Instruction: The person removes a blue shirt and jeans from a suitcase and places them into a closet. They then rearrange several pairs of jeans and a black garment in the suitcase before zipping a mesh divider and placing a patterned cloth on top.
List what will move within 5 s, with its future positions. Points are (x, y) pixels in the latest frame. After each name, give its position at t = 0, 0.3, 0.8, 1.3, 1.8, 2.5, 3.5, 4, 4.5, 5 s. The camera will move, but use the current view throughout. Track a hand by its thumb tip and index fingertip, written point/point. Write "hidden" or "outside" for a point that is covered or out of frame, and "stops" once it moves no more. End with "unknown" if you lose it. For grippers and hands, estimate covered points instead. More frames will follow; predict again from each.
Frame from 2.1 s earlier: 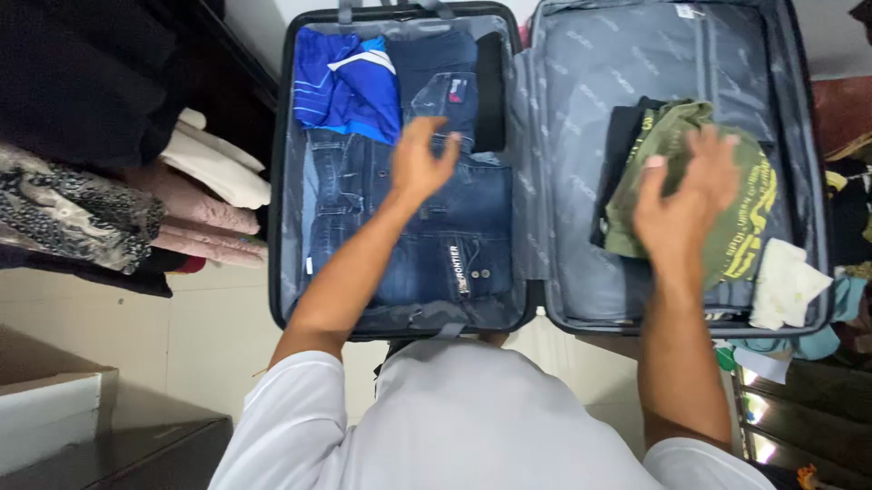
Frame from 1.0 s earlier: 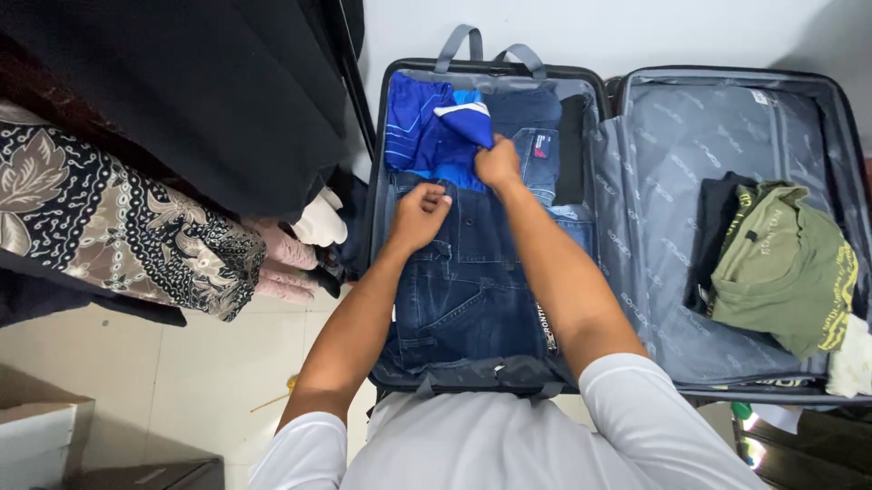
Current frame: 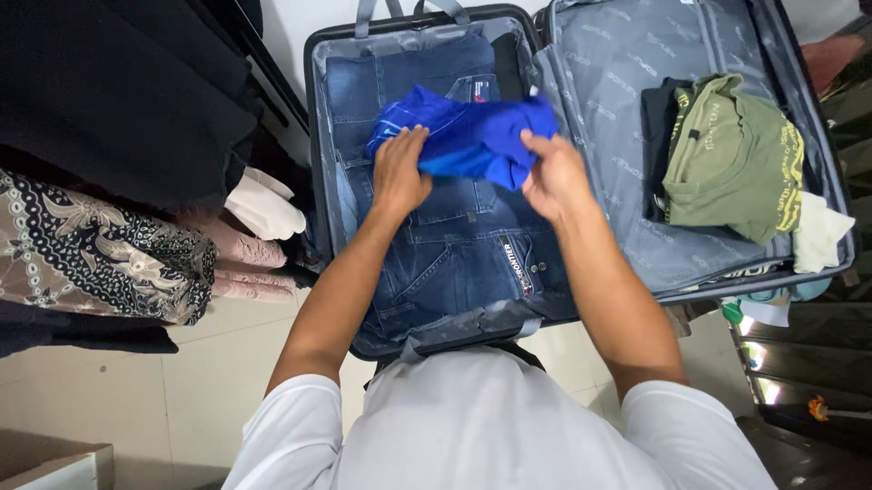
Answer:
blue sports jersey: (463, 136) (496, 132) (449, 194) (416, 207) (422, 204) (450, 165) (431, 177) (440, 162) (448, 163) (571, 220)
left hand: (426, 173)/(425, 127) (440, 159)/(443, 140) (426, 203)/(433, 205) (402, 168)/(371, 166) (422, 158)/(422, 150) (414, 221)/(423, 189) (406, 158)/(381, 129) (443, 205)/(448, 183) (419, 148)/(417, 138) (487, 184)/(502, 153)
right hand: (525, 131)/(513, 122) (582, 75)/(550, 76) (510, 109)/(493, 112) (454, 155)/(480, 136) (454, 139)/(458, 133) (501, 216)/(493, 195) (469, 155)/(482, 137) (500, 154)/(520, 135) (505, 182)/(472, 202) (603, 238)/(606, 181)

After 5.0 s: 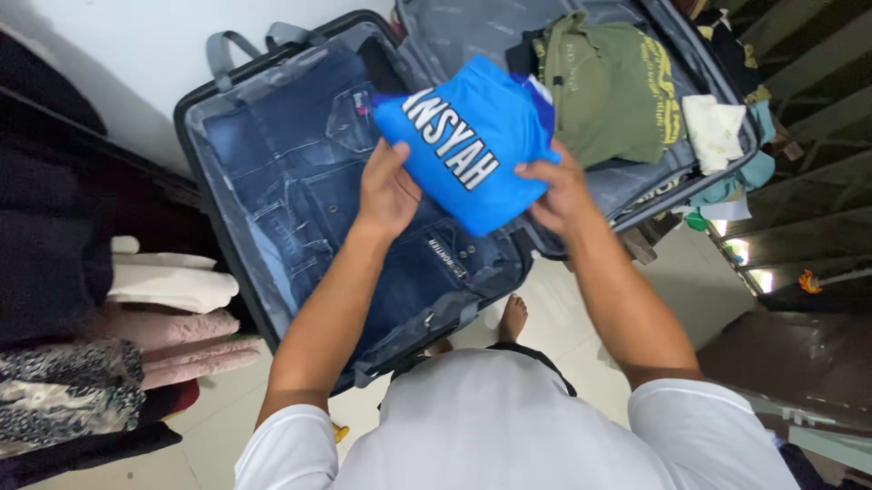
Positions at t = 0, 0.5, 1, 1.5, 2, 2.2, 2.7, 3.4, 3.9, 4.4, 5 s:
blue sports jersey: (467, 143) (604, 102) (595, 81) (586, 84) (646, 101) (719, 164) (744, 403) outside outside outside outside
stack of folded olive and black shirts: (606, 93) (606, 93) (606, 93) (594, 161) (627, 191) (669, 248) (668, 443) outside outside outside outside
left hand: (403, 144)/(413, 117) (551, 108)/(531, 84) (555, 91)/(505, 66) (559, 92)/(522, 112) (631, 102)/(609, 97) (697, 164)/(676, 139) (733, 394)/(739, 330) outside outside outside outside
right hand: (521, 169)/(514, 122) (671, 64)/(681, 25) (647, 63)/(681, 39) (649, 71)/(635, 94) (708, 110)/(674, 117) (787, 194)/(734, 183) (771, 458)/(734, 428) outside outside outside outside

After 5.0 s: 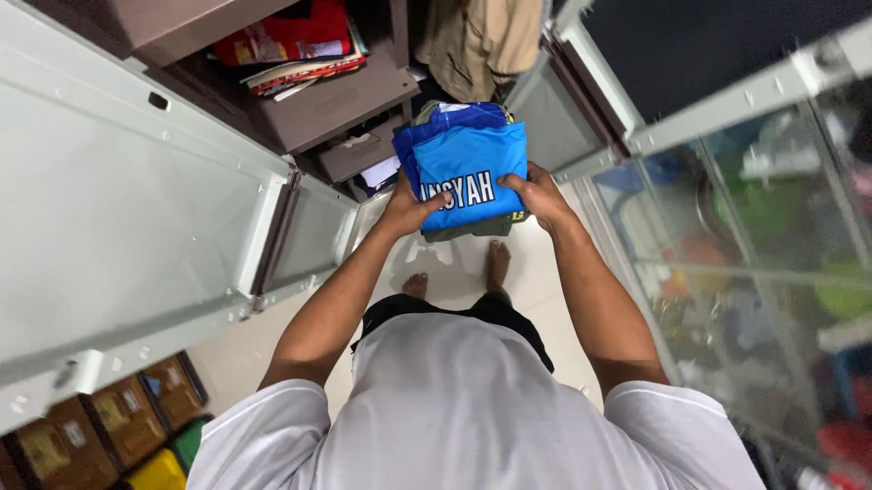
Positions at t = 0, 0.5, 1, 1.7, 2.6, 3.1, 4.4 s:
blue sports jersey: (465, 167) (470, 118) (485, 99) (487, 22) (450, 23) (435, 31) (451, 113)
stack of folded olive and black shirts: (474, 226) (493, 170) (505, 139) (497, 74) (498, 73) (484, 68) (457, 144)
left hand: (448, 195)/(418, 153) (477, 122)/(445, 92) (481, 94)/(447, 65) (463, 17)/(428, 6) (474, 23)/(449, 3) (461, 28)/(430, 16) (406, 141)/(380, 128)
right hand: (501, 179)/(503, 171) (525, 105)/(520, 92) (507, 51)/(510, 42) outside outside (441, 8)/(455, 15) (456, 100)/(463, 88)

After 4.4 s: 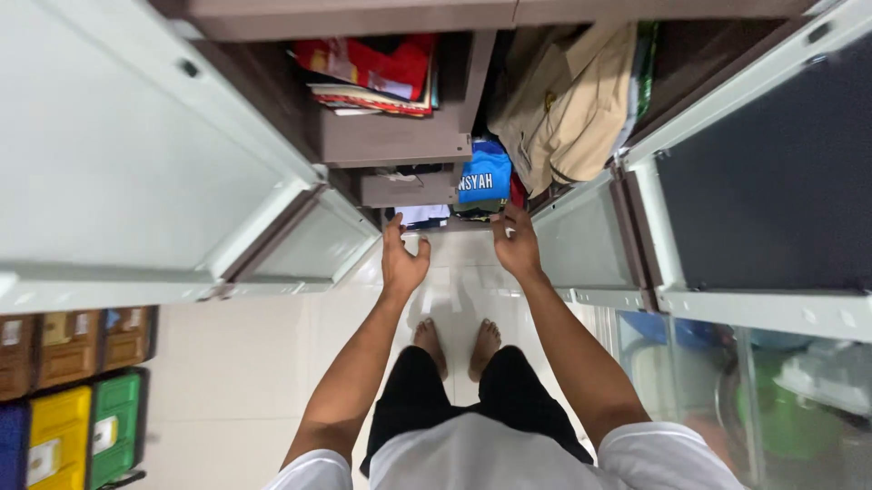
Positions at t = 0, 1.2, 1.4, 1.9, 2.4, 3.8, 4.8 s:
left hand: (423, 239)/(399, 213) (170, 430)/(114, 424) (86, 485)/(23, 487) outside outside outside outside
right hand: (495, 216)/(506, 203) (303, 367)/(308, 336) (213, 393)/(220, 365) outside outside outside outside

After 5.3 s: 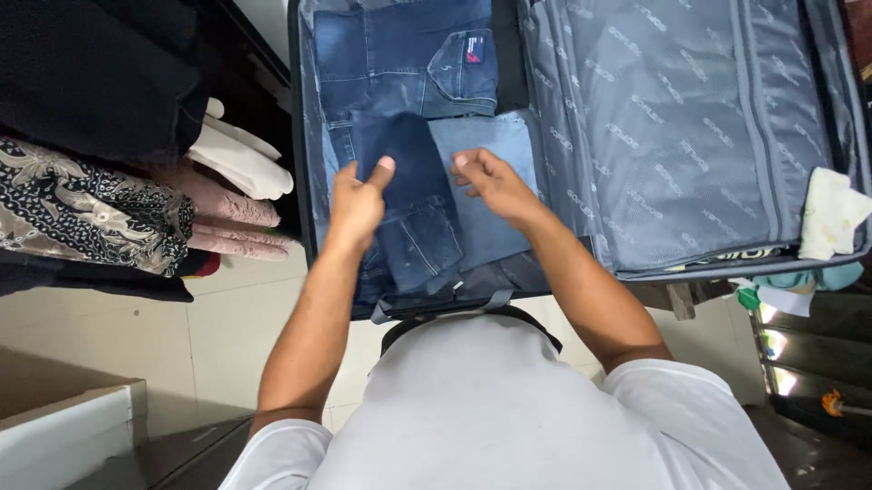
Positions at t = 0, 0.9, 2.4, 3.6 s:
dark blue jeans with yellow tag: (402, 204) (444, 123) (457, 145) (447, 144)
left hand: (389, 159)/(390, 154) (323, 69)/(335, 56) (391, 153)/(389, 141) (423, 147)/(432, 123)
right hand: (461, 159)/(453, 162) (564, 145)/(574, 111) (402, 220)/(402, 167) (478, 159)/(488, 111)

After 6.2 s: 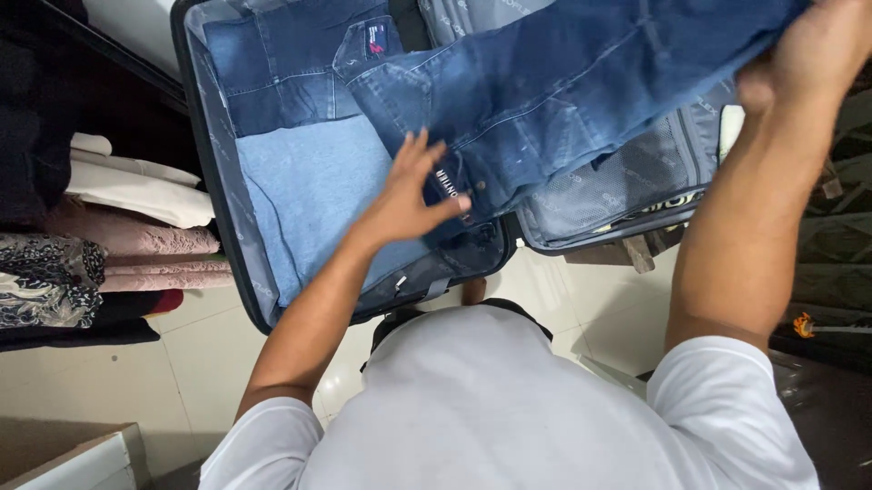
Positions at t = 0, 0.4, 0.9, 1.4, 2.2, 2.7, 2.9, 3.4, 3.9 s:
dark blue jeans with yellow tag: (559, 102) (440, 123) (196, 143) (240, 173) (304, 162) (318, 163) (317, 161) (317, 167) (327, 162)
left hand: (462, 208)/(440, 140) (426, 165)/(338, 12) (146, 189)/(92, 167) (96, 251)/(53, 237) (287, 249)/(260, 187) (219, 246)/(186, 188) (196, 227)/(156, 199) (198, 238)/(156, 208) (201, 261)/(161, 208)
right hand: outside outside (259, 151)/(226, 99) (251, 250)/(226, 197) (293, 138)/(300, 140) (304, 122)/(305, 139) (292, 135)/(305, 135) (304, 151)/(327, 130) (281, 218)/(285, 162)

